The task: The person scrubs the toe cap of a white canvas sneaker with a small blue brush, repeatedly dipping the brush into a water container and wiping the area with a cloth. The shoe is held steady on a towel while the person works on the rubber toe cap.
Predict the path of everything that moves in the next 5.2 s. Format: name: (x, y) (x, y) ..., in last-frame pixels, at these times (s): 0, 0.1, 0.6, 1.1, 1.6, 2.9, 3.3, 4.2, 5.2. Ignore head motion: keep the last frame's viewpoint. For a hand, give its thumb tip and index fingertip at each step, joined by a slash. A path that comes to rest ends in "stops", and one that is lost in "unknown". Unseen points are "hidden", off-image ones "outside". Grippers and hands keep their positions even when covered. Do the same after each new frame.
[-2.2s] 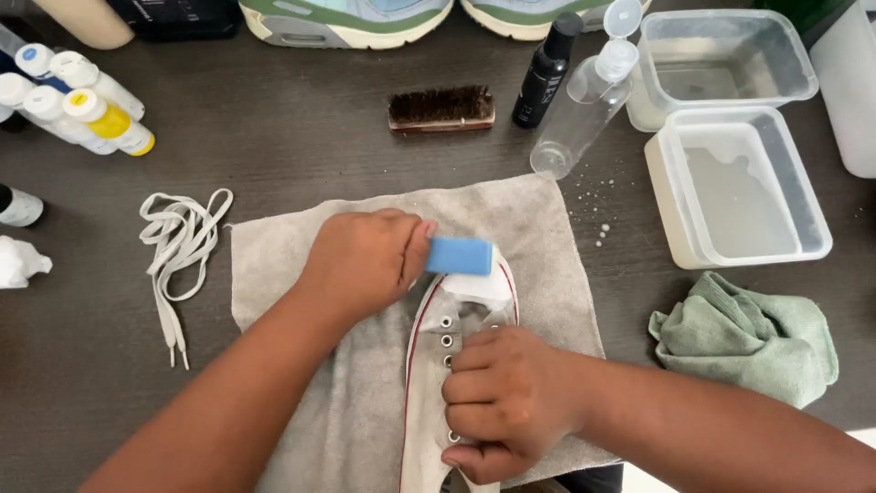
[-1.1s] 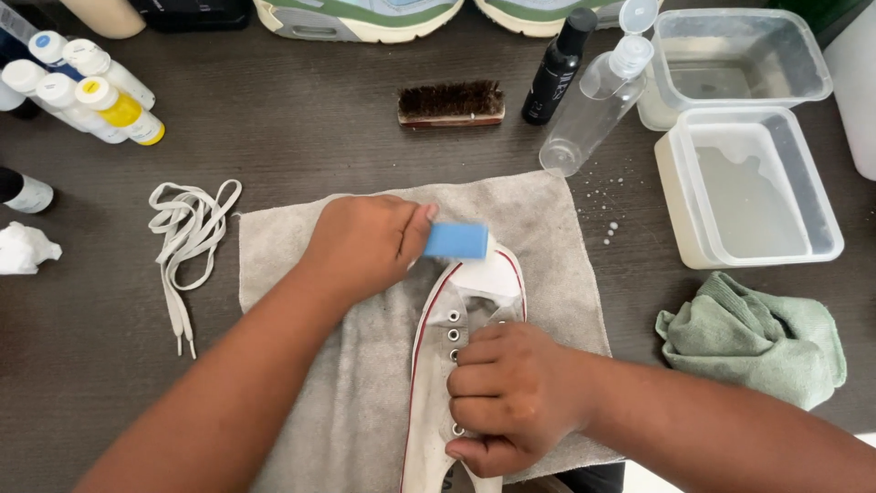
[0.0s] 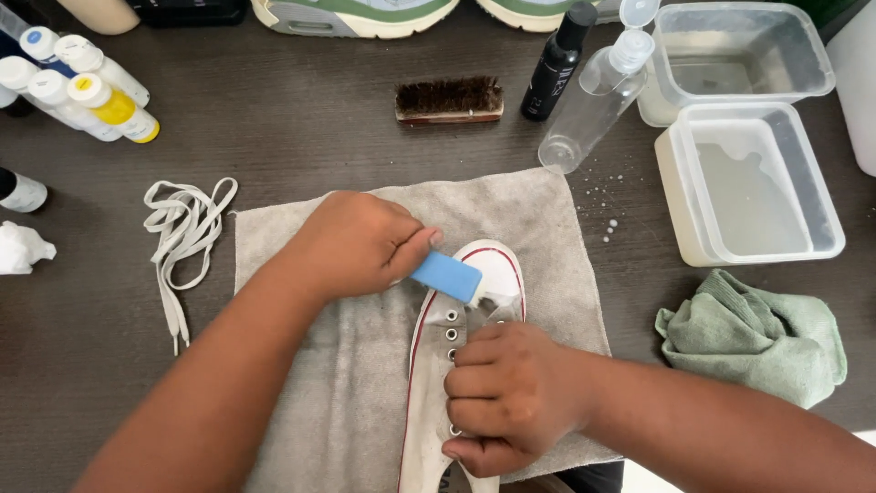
blue scrub brush with red grip: (419, 266) (419, 242) (421, 246) (420, 240) (419, 259) (426, 266) (440, 268) (464, 268) (449, 280)
left hand: (431, 236)/(389, 259) (421, 213)/(389, 238) (425, 218)/(389, 239) (424, 209)/(394, 233) (433, 232)/(385, 254) (442, 238)/(390, 262) (455, 235)/(407, 255) (477, 242)/(432, 261) (466, 254)/(416, 285)

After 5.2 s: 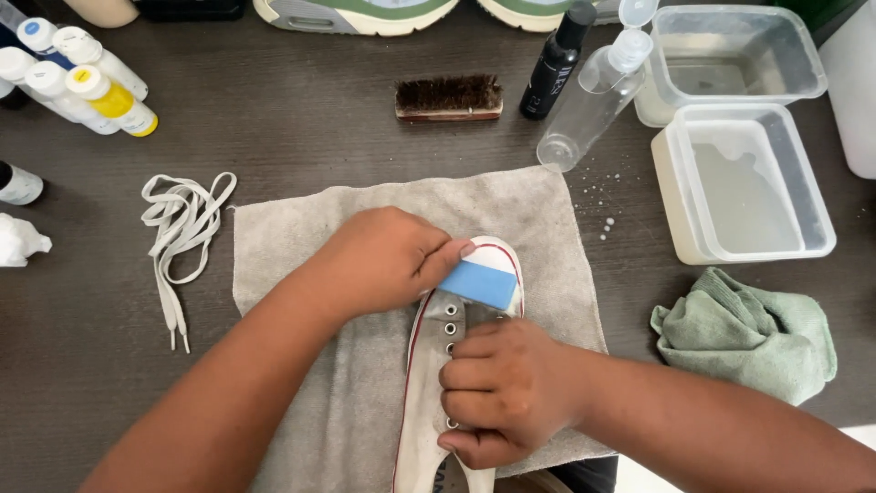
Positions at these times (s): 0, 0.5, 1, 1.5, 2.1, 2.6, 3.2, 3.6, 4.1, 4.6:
blue scrub brush with red grip: (449, 275) (438, 251) (476, 286) (434, 244) (462, 263) (436, 237) (464, 257) (460, 252) (491, 280) (476, 255)
left hand: (466, 249)/(417, 279) (445, 226)/(405, 251) (485, 259)/(438, 279) (440, 215)/(403, 245) (469, 238)/(432, 261) (440, 210)/(401, 242) (471, 227)/(423, 260) (461, 222)/(422, 256) (488, 254)/(452, 274) (480, 228)/(440, 250)

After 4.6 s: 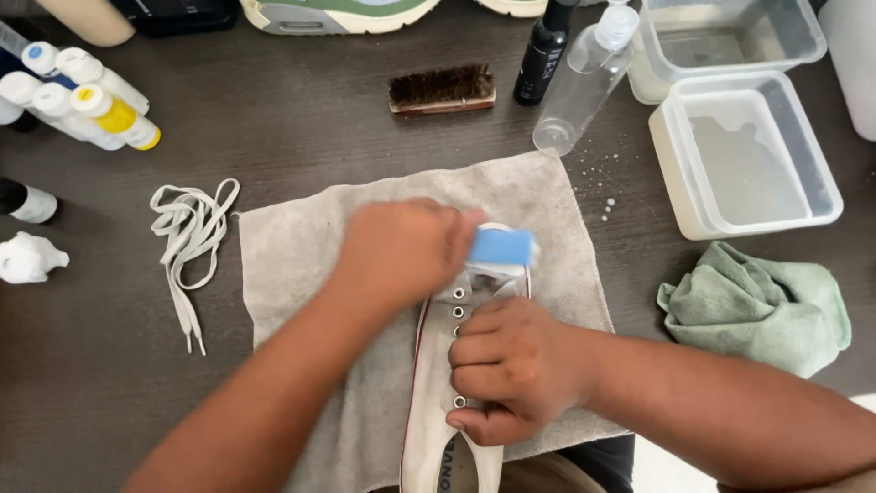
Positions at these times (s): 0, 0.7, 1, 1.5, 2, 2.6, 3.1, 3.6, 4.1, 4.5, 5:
blue scrub brush with red grip: (474, 245) (480, 242) (498, 263) (481, 221) (506, 260) (487, 226) (500, 265) (470, 231) (493, 274) (484, 265) (480, 263)
left hand: (475, 217)/(438, 243) (480, 216)/(442, 240) (499, 238)/(459, 256) (479, 195)/(439, 228) (507, 235)/(464, 258) (485, 204)/(444, 234) (505, 243)/(463, 263) (466, 203)/(432, 241) (499, 248)/(452, 282) (491, 240)/(446, 269) (486, 236)/(443, 272)

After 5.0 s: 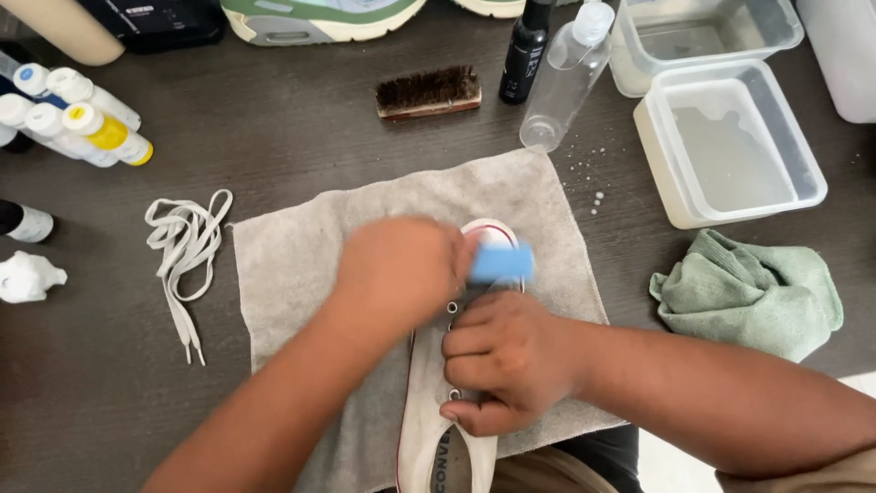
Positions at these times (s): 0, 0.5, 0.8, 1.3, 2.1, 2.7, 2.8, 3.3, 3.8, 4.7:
blue scrub brush with red grip: (475, 263) (460, 238) (460, 260) (450, 235) (379, 200) (361, 254) (359, 259) (357, 266) (355, 273) (355, 273)
unlaced white canvas sneaker: (453, 362) (453, 360) (452, 362) (454, 361) (450, 366) (449, 369) (448, 370) (459, 379) (456, 372) (453, 357)
green cloth: (747, 296) (747, 296) (747, 296) (747, 296) (747, 296) (747, 296) (747, 296) (747, 296) (706, 290) (447, 228)
left hand: (479, 235)/(439, 272) (456, 209)/(416, 263) (461, 229)/(419, 281) (443, 207)/(413, 258) (375, 178)/(339, 211) (358, 288)/(342, 286) (357, 292)/(338, 296) (438, 326)/(402, 311) (524, 463)/(498, 428) (503, 447)/(497, 424)
right hand: (443, 410)/(482, 381) (443, 407)/(483, 379) (443, 410)/(483, 382) (444, 407)/(483, 380) (437, 416)/(475, 386) (434, 419)/(476, 390) (434, 424)/(473, 393) (576, 363)/(599, 320) (705, 313)/(743, 285) (439, 230)/(454, 218)

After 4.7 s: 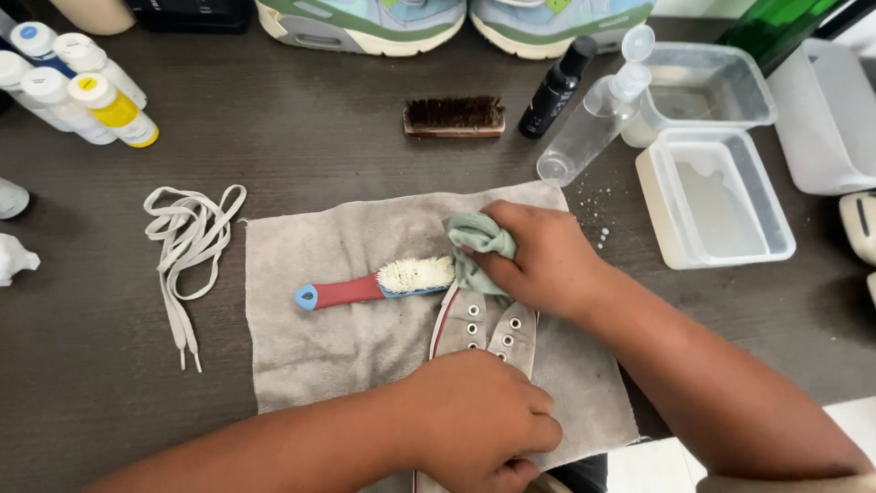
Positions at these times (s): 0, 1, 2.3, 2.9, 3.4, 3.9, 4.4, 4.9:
blue scrub brush with red grip: (378, 285) (378, 285) (378, 285) (378, 285) (359, 277) (574, 193) (543, 236) (587, 233)
unlaced white canvas sneaker: (476, 377) (478, 397) (478, 400) (477, 398) (472, 397) (494, 416) (490, 385) (492, 387)
green cloth: (480, 249) (569, 210) (714, 327) (758, 325) stops
left hand: (529, 470)/(518, 446) (529, 475)/(512, 455) (531, 468)/(511, 453) (530, 465)/(515, 451) (526, 462)/(507, 444) (530, 378)/(527, 396) (558, 327)/(477, 266) (548, 347)/(501, 258)
right hand: (470, 250)/(483, 240) (580, 207)/(573, 175) (726, 347)/(766, 304) (530, 330)/(546, 284) (361, 287)/(342, 262) (629, 186)/(595, 177) (584, 246)/(557, 231) (602, 228)/(595, 222)

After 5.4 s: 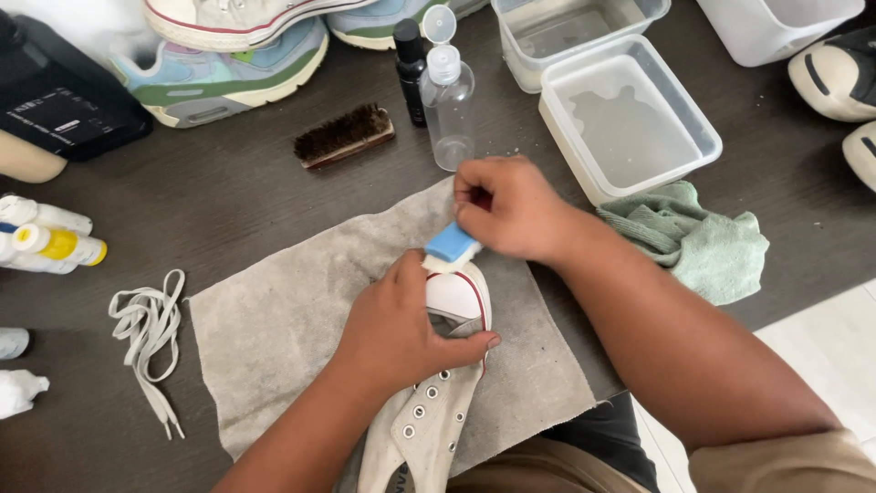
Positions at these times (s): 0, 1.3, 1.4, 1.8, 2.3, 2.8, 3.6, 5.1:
blue scrub brush with red grip: (467, 227) (471, 222) (454, 254) (448, 284) (463, 227) (459, 240) (446, 265) (463, 233)
right hand: (457, 206)/(465, 208) (469, 201)/(468, 208) (438, 231)/(443, 245) (428, 263)/(438, 263) (461, 205)/(461, 216) (453, 222)/(462, 237) (446, 238)/(452, 253) (458, 205)/(465, 221)

